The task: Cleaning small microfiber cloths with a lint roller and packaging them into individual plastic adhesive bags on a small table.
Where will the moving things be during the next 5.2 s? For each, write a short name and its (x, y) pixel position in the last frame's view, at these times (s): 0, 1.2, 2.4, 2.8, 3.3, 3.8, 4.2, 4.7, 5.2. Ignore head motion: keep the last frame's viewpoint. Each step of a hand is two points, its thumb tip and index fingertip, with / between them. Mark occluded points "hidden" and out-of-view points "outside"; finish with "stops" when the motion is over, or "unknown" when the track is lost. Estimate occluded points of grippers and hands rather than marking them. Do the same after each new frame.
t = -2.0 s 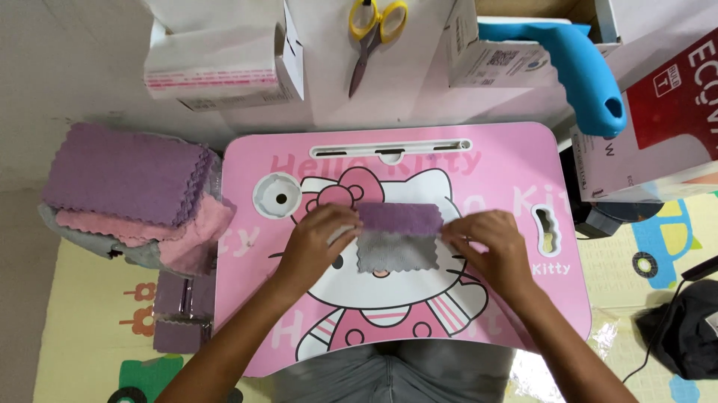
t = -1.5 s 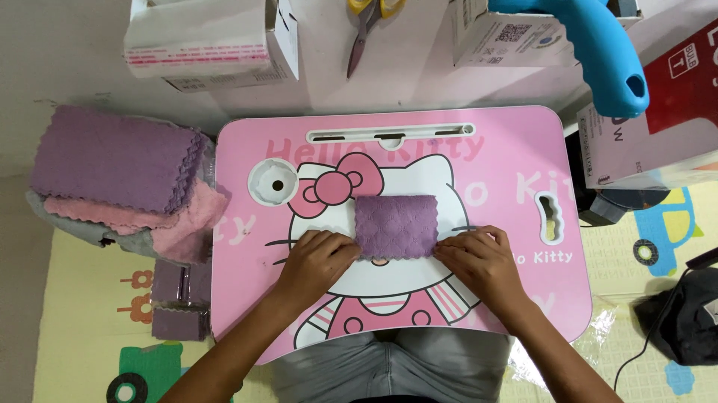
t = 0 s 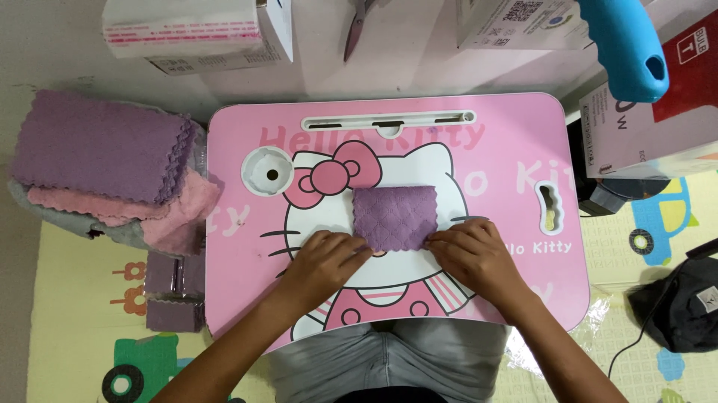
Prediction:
purple and gray microfiber cloth: (395, 218) (393, 207) (393, 212) (383, 210) (390, 198) (388, 220) (388, 210) (393, 223) (389, 209)
blue lint roller: (611, 13) (611, 13) (633, 7) (451, 246) (425, 256) (422, 217) (455, 263) (395, 200) (448, 268)
left hand: (356, 255)/(368, 252) (371, 235)/(357, 182) (367, 241)/(363, 179) (366, 242)/(362, 178) (366, 243)/(358, 179) (366, 245)/(358, 180) (367, 244)/(358, 180) (337, 219)/(349, 167) (366, 241)/(360, 179)
right hand: (434, 249)/(428, 246) (369, 282)/(366, 256) (608, 107)/(621, 38) (461, 291)/(456, 264) (430, 294)/(424, 273) (439, 252)/(426, 228) (483, 292)/(466, 278) (425, 220)/(403, 210) (471, 301)/(456, 286)

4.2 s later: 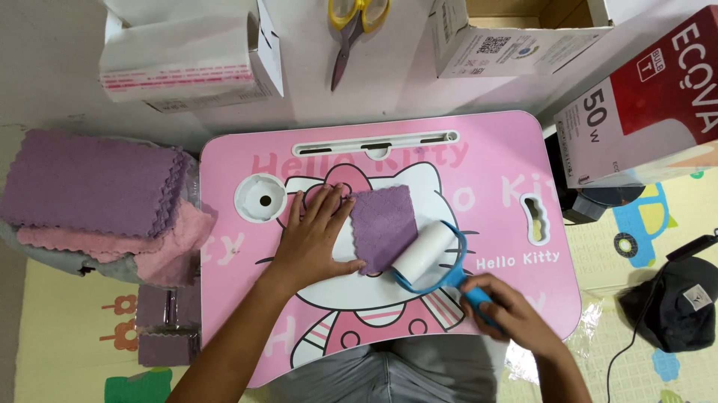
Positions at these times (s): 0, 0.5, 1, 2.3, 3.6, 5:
purple and gray microfiber cloth: (383, 228) (388, 241) (383, 227) (376, 226) (400, 243) (388, 230)
blue lint roller: (451, 278) (390, 219) (446, 283) (437, 254) (488, 267) (509, 260)
left hand: (363, 263)/(352, 200) (333, 240)/(342, 189) (363, 260)/(353, 200) (361, 266)/(349, 198) (388, 230)/(417, 221) (325, 238)/(334, 239)
right hand: (481, 305)/(463, 292) (420, 237)/(398, 228) (469, 315)/(454, 301) (462, 272)/(445, 267) (513, 296)/(501, 286) (524, 290)/(517, 278)

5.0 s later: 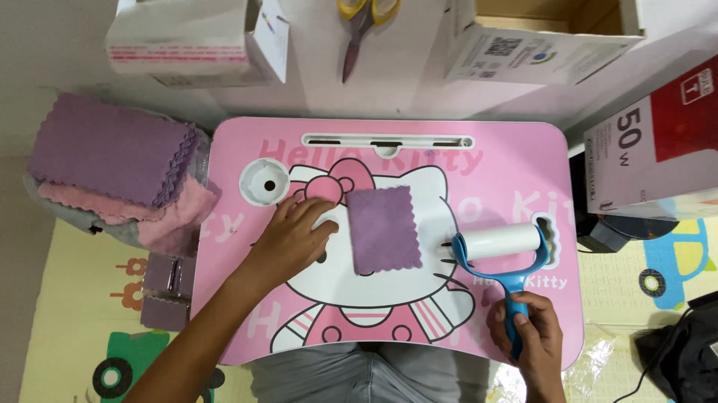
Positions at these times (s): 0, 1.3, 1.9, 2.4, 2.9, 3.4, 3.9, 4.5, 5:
purple and gray microfiber cloth: (384, 231) (366, 214) (375, 236) (376, 225) (371, 243) (373, 225) (368, 232) (372, 227) (369, 236)
blue lint roller: (510, 280) (406, 254) (403, 227) (426, 292) (382, 226) (419, 298) (398, 218) (425, 296) (385, 245)
left hand: (320, 230)/(328, 232) (359, 273)/(339, 190) (360, 271)/(349, 192) (362, 277)/(348, 193) (358, 257)/(335, 187) (352, 252)/(346, 194) (357, 272)/(343, 193) (356, 281)/(342, 193) (312, 224)/(337, 194)
right hand: (518, 314)/(513, 300) (419, 281)/(410, 276) (401, 260)/(400, 240) (437, 326)/(428, 315) (399, 253)/(384, 242) (431, 332)/(423, 320) (397, 248)/(395, 233) (443, 322)/(435, 318) (397, 269)/(389, 265)

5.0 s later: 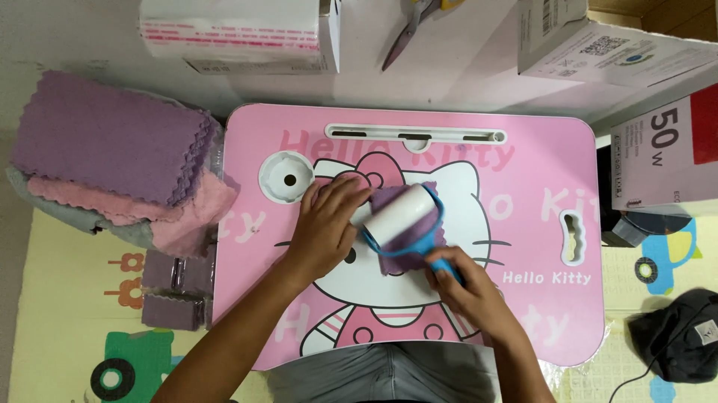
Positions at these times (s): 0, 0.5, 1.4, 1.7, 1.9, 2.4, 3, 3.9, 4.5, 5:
purple and gray microfiber cloth: (408, 235) (408, 219) (409, 224) (401, 237) (405, 227) (408, 225) (402, 241) (402, 230) (412, 228) (415, 231)
blue lint roller: (423, 244) (441, 282) (437, 304) (434, 243) (438, 209) (458, 297) (414, 223) (431, 215) (445, 291) (676, 154)
left hand: (345, 223)/(372, 191) (351, 222)/(373, 196) (381, 249)/(378, 199) (383, 258)/(377, 191) (383, 258)/(377, 191) (382, 257)/(375, 191) (352, 219)/(364, 183) (381, 264)/(378, 191) (384, 251)/(385, 191) (382, 235)/(381, 193)
right hand: (439, 269)/(427, 265) (454, 312)/(443, 303) (442, 339)/(436, 329) (433, 275)/(432, 266) (437, 234)/(435, 227) (475, 327)/(465, 322) (429, 249)/(416, 242) (437, 243)/(430, 235) (456, 324)/(450, 316) (711, 270)/outside

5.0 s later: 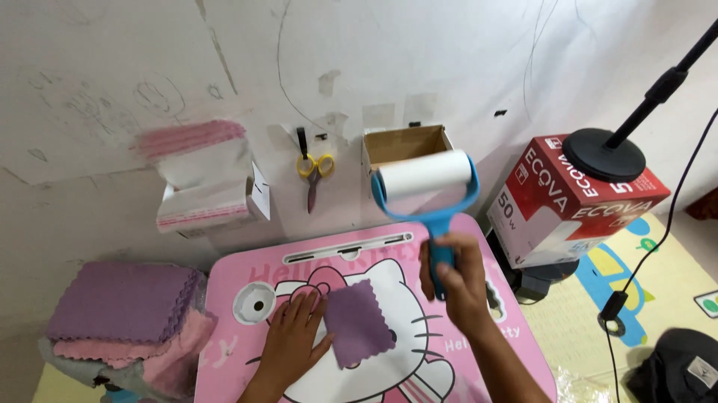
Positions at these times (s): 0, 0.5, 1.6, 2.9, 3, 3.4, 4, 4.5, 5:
purple and gray microfiber cloth: (359, 324) (358, 321) (358, 322) (349, 318) (348, 314) (347, 312) stops
blue lint roller: (434, 219) (420, 166) stops
left hand: (334, 334)/(324, 297) (332, 337)/(324, 298) (329, 307)/(321, 289) (325, 300)/(330, 287) (324, 293)/(329, 283) (323, 291)/(329, 283) (329, 293)/(335, 282) (325, 309)/(339, 301) (324, 320)/(334, 314)
right hand: (440, 267)/(437, 245) (426, 196)/(421, 171) (405, 261)/(398, 252) (366, 293)/(366, 281) (365, 295)/(365, 283) (367, 288)/(366, 280) (368, 294)/(366, 285) (376, 305)/(370, 298) (378, 318)/(369, 312)

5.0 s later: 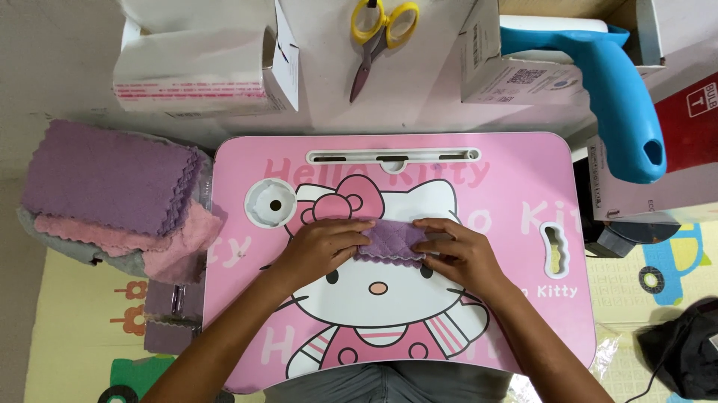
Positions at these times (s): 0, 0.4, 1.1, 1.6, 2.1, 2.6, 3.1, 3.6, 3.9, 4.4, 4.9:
blue lint roller: (592, 58) (592, 58) (592, 58) (592, 58) (592, 58) (592, 58) (592, 58) (595, 71) (499, 250) (433, 289) (424, 249)
left hand: (355, 244)/(368, 240) (356, 251)/(367, 247) (354, 261)/(366, 254) (347, 254)/(357, 258) (349, 235)/(362, 217) (369, 253)/(367, 214) (377, 272)/(369, 211) (375, 271)/(364, 216) (375, 275)/(364, 216) stops
right hand: (422, 256)/(412, 249) (421, 259)/(411, 252) (422, 270)/(417, 258) (421, 280)/(417, 269) (382, 309)/(369, 288) (378, 313)/(366, 294) (665, 167)/(651, 100) (623, 149)/(617, 75) (512, 325)/(505, 286) (439, 329)/(430, 310) (431, 285)/(418, 264)

